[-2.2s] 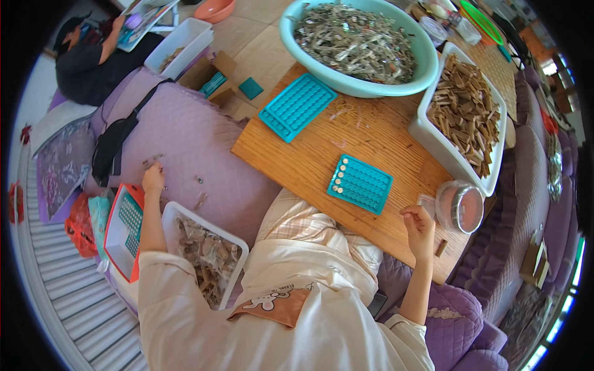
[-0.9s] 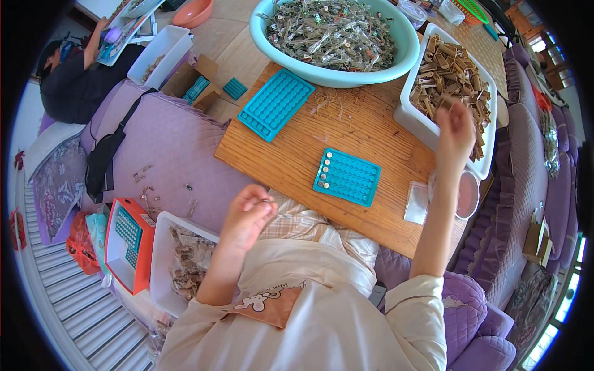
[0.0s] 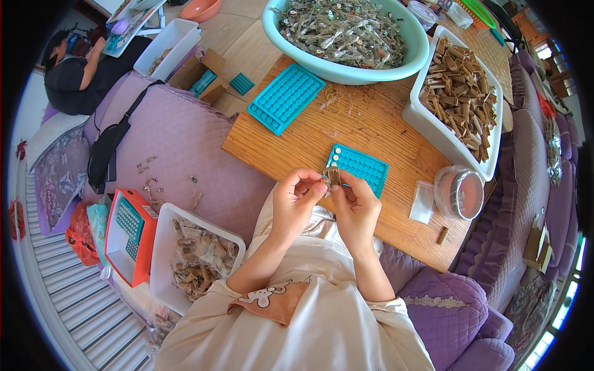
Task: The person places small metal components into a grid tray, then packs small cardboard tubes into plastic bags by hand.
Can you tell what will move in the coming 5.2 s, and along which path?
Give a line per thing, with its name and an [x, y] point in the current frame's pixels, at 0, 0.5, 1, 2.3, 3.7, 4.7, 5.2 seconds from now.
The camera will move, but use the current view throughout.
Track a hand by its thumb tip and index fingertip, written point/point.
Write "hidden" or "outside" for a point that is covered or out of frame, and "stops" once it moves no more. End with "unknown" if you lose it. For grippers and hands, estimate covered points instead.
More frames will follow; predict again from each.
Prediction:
LED wire string with small circuit board: [325, 181] [326, 183] [325, 181] [316, 204] hidden hidden hidden
brown cork-shaped battery housing half: [332, 177] [329, 181] [321, 176] [314, 199] [312, 200] [310, 202] [315, 204]
silver button battery: [336, 158] [336, 158] [336, 158] [336, 158] [336, 158] [334, 177] [333, 187]
left hand: [325, 185]/[319, 177] [330, 187]/[338, 169] [320, 177]/[327, 166] [315, 201]/[317, 187] [312, 202]/[314, 182] [310, 196]/[317, 189] [316, 203]/[321, 190]
right hand: [335, 187]/[339, 173] [334, 190]/[336, 178] [330, 191]/[339, 181] [334, 196]/[332, 185] [324, 206]/[324, 199] [341, 155]/[339, 143] [338, 186]/[343, 177]

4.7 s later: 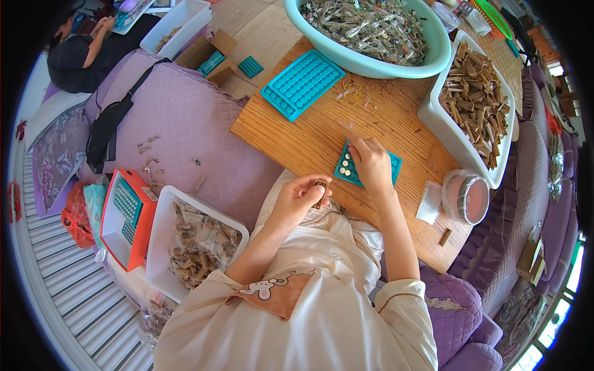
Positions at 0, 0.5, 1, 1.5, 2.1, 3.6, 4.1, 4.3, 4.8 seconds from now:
LED wire string with small circuit board: hidden hidden hidden hidden [333, 216] [361, 232] [361, 222] [361, 217] hidden
brown cork-shaped battery housing half: [320, 193] [326, 196] [324, 203] [320, 200] [333, 205] [351, 216] [358, 205] [352, 196] [348, 183]
brown cork-shaped cover half: hidden hidden hidden hidden hidden hidden [479, 105] [467, 130] [436, 176]
left hand: [321, 187]/[329, 180] [328, 195]/[333, 181] [326, 201]/[331, 192] [322, 194]/[329, 188] [335, 213]/[339, 196] [357, 211]/[364, 202] [355, 192]/[367, 188] [343, 182]/[360, 177] [338, 173]/[350, 163]
right hand: [354, 147]/[352, 135] [351, 179]/[357, 171] [341, 202]/[342, 195] [352, 175]/[356, 167] [344, 208]/[351, 207] [465, 97]/[462, 93] [474, 108]/[473, 102] [467, 129]/[466, 123] [436, 179]/[437, 172]

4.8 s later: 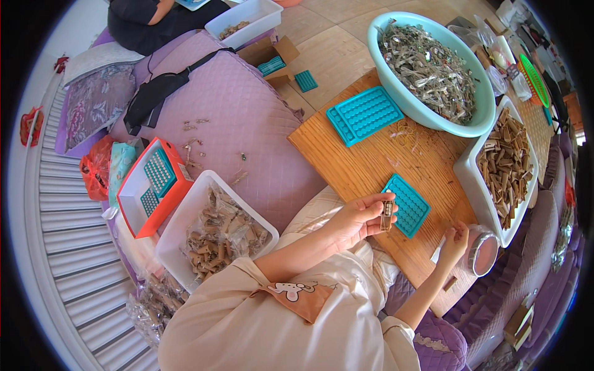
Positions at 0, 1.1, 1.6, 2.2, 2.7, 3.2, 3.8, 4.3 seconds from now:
LED wire string with small circuit board: hidden [381, 199] [379, 198] [390, 225] [397, 245] [399, 258] [395, 256] [395, 262]
brown cork-shaped battery housing half: [386, 214] [394, 225] [393, 227] [411, 228] [399, 221] [401, 226] [398, 221] [401, 225]
brown cork-shaped cover half: [456, 225] [402, 229] [392, 234] [414, 230] [401, 223] [403, 226] [400, 223] [403, 226]
left hand: [381, 203]/[391, 197] [393, 237]/[402, 209] [404, 242]/[405, 215] [407, 227]/[419, 221] [398, 213]/[408, 221] [395, 210]/[410, 217] [390, 205]/[410, 215] [396, 207]/[413, 221]
right hand: [454, 228]/[457, 222] [392, 232]/[406, 220] [381, 232]/[392, 221] [397, 240]/[391, 242] [476, 254]/[474, 250] [476, 252]/[474, 248] [492, 253]/[492, 250] [480, 249]/[481, 247]

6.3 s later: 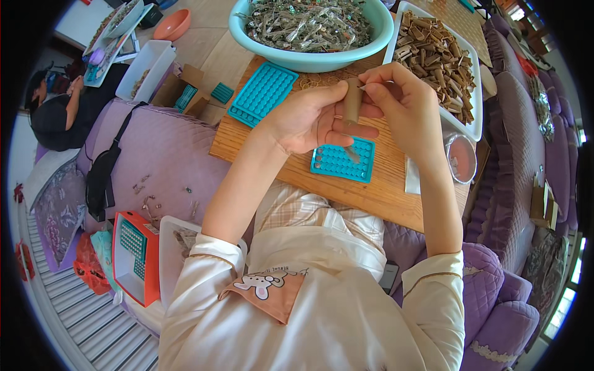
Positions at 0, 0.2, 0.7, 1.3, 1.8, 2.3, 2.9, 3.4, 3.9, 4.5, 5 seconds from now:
LED wire string with small circuit board: [352, 153] [342, 157] [325, 155] [344, 174] [352, 183] [352, 172] [350, 157] [239, 192] hidden hidden hidden
brown cork-shaped battery housing half: [352, 101] [344, 107] [322, 105] [341, 129] [349, 137] [343, 127] [365, 194] [267, 220] hidden hidden hidden
brown cork-shaped cover half: [355, 101] [346, 107] [324, 106] [343, 129] [351, 137] [344, 130] [370, 194] hidden hidden hidden hidden
left hand: [335, 77]/[367, 90] [334, 79]/[366, 93] [310, 85]/[341, 96] [331, 105]/[356, 119] [340, 116]/[362, 130] [352, 140]/[343, 111] [376, 233]/[365, 162] [253, 217]/[262, 208] [192, 282]/[191, 289] [140, 210]/[136, 206] [135, 220]/[132, 217]
right hand: [368, 86]/[367, 80] [369, 92]/[369, 87] [341, 92]/[343, 91] [359, 115]/[358, 108] [364, 123]/[365, 118] [396, 140]/[378, 145] [377, 201]/[352, 193] [265, 230]/[260, 201] [260, 241]/[251, 230] [272, 228]/[267, 222] [272, 215]/[269, 201]

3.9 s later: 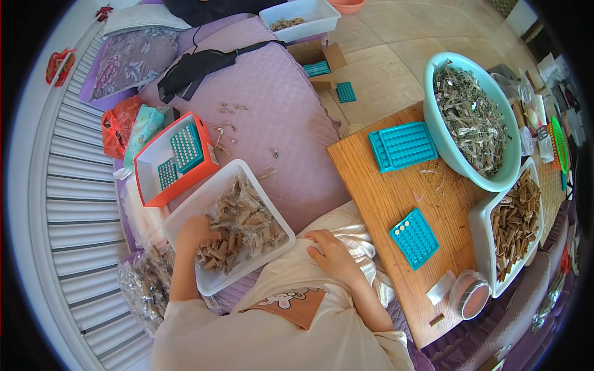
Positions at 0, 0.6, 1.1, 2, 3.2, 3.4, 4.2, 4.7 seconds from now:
LED wire string with small circuit board: hidden hidden hidden hidden [270, 132] [277, 129] [252, 134] [252, 134]
left hand: [213, 227]/[207, 231] [218, 130]/[216, 123] [217, 142]/[216, 136] [248, 151]/[242, 147] [253, 132]/[250, 131] [258, 139]/[254, 138] [265, 147]/[260, 143] [251, 138]/[248, 119]
right hand: [311, 249]/[309, 235] [325, 246]/[324, 237] [336, 238]/[340, 225] [349, 228]/[340, 223] [353, 225]/[343, 222] stops

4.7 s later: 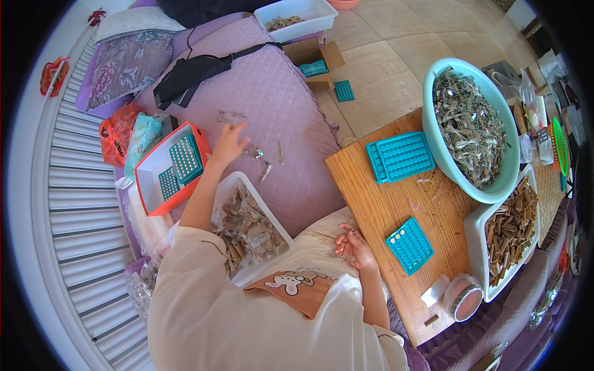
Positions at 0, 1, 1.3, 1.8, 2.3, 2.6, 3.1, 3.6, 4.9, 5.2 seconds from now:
LED wire string with small circuit board: hidden hidden [251, 142] [401, 267] [407, 275] [405, 279] [417, 274] hidden [402, 265] [402, 268]
left hand: [248, 147]/[245, 127] [244, 154]/[253, 143] [259, 142]/[255, 125] [397, 276]/[406, 257] [404, 278]/[408, 270] [401, 279]/[406, 272] [410, 280]/[415, 268] [425, 263]/[429, 259] [406, 255]/[411, 248] [409, 262]/[415, 252]
right hand: [351, 230]/[341, 227] [352, 228]/[341, 225] [349, 234]/[342, 229] [397, 259]/[427, 256] [406, 278]/[416, 274] [405, 282]/[411, 279] [416, 280]/[423, 279] [423, 271]/[432, 268] [516, 240]/[517, 234] [442, 272]/[445, 259]

